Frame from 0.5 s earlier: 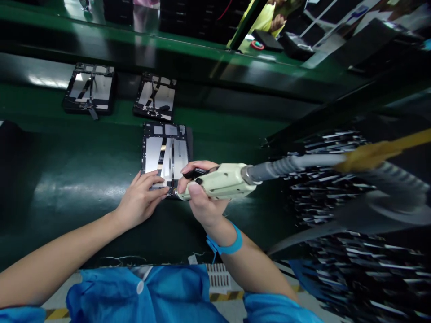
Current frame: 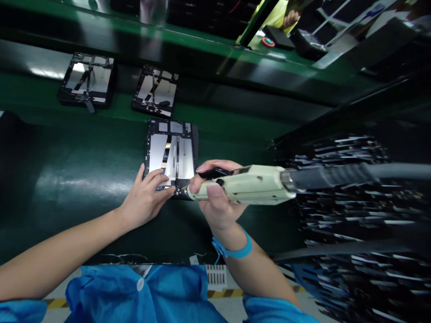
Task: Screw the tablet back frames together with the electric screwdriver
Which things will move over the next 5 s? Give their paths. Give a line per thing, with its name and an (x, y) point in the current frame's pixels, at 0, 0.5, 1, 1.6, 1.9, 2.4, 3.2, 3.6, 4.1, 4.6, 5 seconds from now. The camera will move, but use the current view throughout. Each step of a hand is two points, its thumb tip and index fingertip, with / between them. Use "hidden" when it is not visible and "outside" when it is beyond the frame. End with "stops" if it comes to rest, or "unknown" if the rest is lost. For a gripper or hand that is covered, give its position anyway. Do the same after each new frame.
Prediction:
pale green electric screwdriver: (246, 186) (231, 185) (219, 189) (267, 165) (262, 163) (285, 179) (232, 190) (238, 185) (238, 183) (224, 186) (201, 181)
left hand: (166, 194)/(174, 190) (168, 195)/(175, 190) (163, 195)/(172, 188) (164, 196)/(170, 186) (164, 196)/(170, 186) (167, 196)/(173, 183) (167, 197)/(174, 180) (167, 197)/(174, 183) (153, 191)/(161, 186) (149, 196)/(162, 185) (150, 195)/(164, 185)
right hand: (209, 185)/(213, 166) (198, 185)/(204, 168) (180, 190)/(189, 173) (234, 158)/(241, 152) (230, 158)/(239, 150) (235, 169)/(244, 156) (189, 189)/(197, 170) (205, 181)/(212, 163) (204, 181)/(211, 163) (190, 185)/(197, 166) (172, 180)/(179, 163)

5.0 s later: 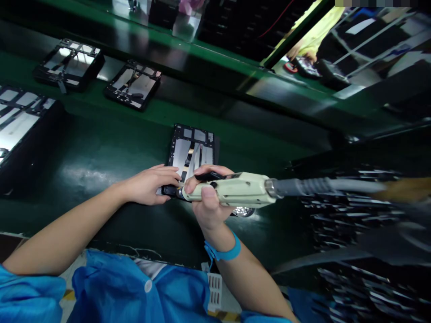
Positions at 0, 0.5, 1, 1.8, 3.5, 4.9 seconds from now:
pale green electric screwdriver: (234, 190) (249, 192) (254, 196) (242, 196) (283, 188) (296, 193)
open tablet frame with silver panel: (191, 161) (191, 161) (191, 161) (191, 161) (118, 72) (140, 84)
open tablet frame with silver panel: (133, 84) (133, 84) (133, 84) (133, 84) (133, 84) (197, 191)
left hand: (167, 196)/(183, 189) (168, 197)/(182, 190) (169, 197)/(181, 189) (179, 209)/(186, 189) (95, 59)/(91, 61) (182, 233)/(192, 229)
right hand: (204, 185)/(212, 170) (214, 184)/(221, 169) (219, 188)/(228, 173) (207, 187)/(216, 177) (261, 176)/(256, 171) (264, 187)/(266, 178)

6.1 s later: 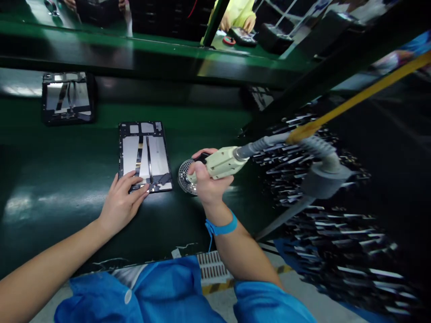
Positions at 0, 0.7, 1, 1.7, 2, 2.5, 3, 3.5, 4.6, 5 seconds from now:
pale green electric screwdriver: (222, 162) (217, 170) (188, 167) (184, 175) (224, 149) (220, 151) (229, 154) (176, 167) (191, 174) (197, 174)
right hand: (194, 161)/(202, 153) (184, 170)/(192, 154) (159, 172)/(163, 156) (157, 177)/(161, 161) (198, 146)/(204, 141) (195, 148)/(202, 142) (197, 149)/(203, 142) (148, 171)/(154, 157) (165, 176)/(170, 160) (168, 174)/(174, 160)

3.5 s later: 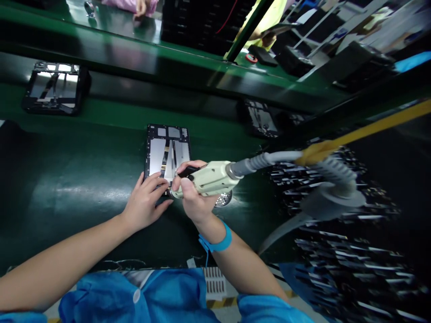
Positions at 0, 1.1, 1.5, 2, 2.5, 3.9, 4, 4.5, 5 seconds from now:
pale green electric screwdriver: hidden hidden hidden hidden (260, 203) (258, 203) (258, 204) hidden (171, 179)
left hand: (167, 198)/(171, 187) (166, 194)/(171, 193) (166, 196)/(169, 196) (159, 188)/(163, 189) (176, 208)/(170, 220) (175, 205)/(170, 217) (174, 203)/(171, 216) (179, 214)/(171, 231) (179, 216)/(171, 231)
right hand: (180, 179)/(186, 165) (199, 186)/(205, 171) (201, 185)/(208, 171) (207, 185)/(213, 171) (222, 208)/(225, 185) (217, 211)/(219, 186) (219, 212)/(221, 186) (193, 186)/(198, 169) (183, 181)/(191, 167)

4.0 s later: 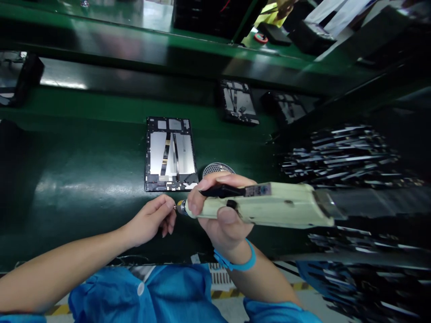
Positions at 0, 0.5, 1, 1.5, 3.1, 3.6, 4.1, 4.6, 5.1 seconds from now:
pale green electric screwdriver: (266, 205) (217, 182) (201, 177) (204, 180) (328, 191) (295, 170) (270, 136) stops
open tablet frame with silver panel: (238, 101) (238, 101) (238, 101) (238, 101) (208, 96) (161, 163) (163, 185) (165, 190) (164, 183)
left hand: (176, 200)/(174, 212) (182, 211)/(174, 227) (182, 213)/(174, 228) (169, 203)/(168, 207) (201, 96)/(194, 91) (132, 161)/(134, 156) (142, 211)/(143, 183) (153, 215)/(149, 196) (156, 205)/(154, 197)
right hand: (222, 210)/(224, 181) (193, 181)/(199, 163) (184, 177)/(192, 161) (176, 176)/(185, 162) (249, 177)/(250, 174) (250, 156)/(241, 149) (218, 185)/(226, 177) (184, 216)/(185, 194) unknown

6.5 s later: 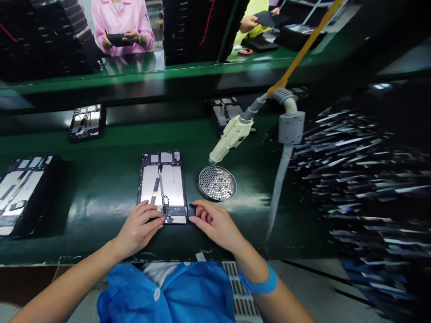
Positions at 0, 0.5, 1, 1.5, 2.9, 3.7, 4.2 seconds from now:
pale green electric screwdriver: (231, 138) (231, 138) (237, 134) (230, 157) (225, 158) (184, 167) (181, 170)
left hand: (158, 223)/(167, 220) (157, 222)/(164, 218) (167, 193)/(169, 190) (166, 196)/(171, 192) stops
right hand: (192, 216)/(191, 206) (210, 207)/(209, 198) (213, 134)/(219, 125) (209, 159)/(217, 149) (207, 157)/(212, 147) (172, 175)/(177, 162) (169, 178)/(175, 165)

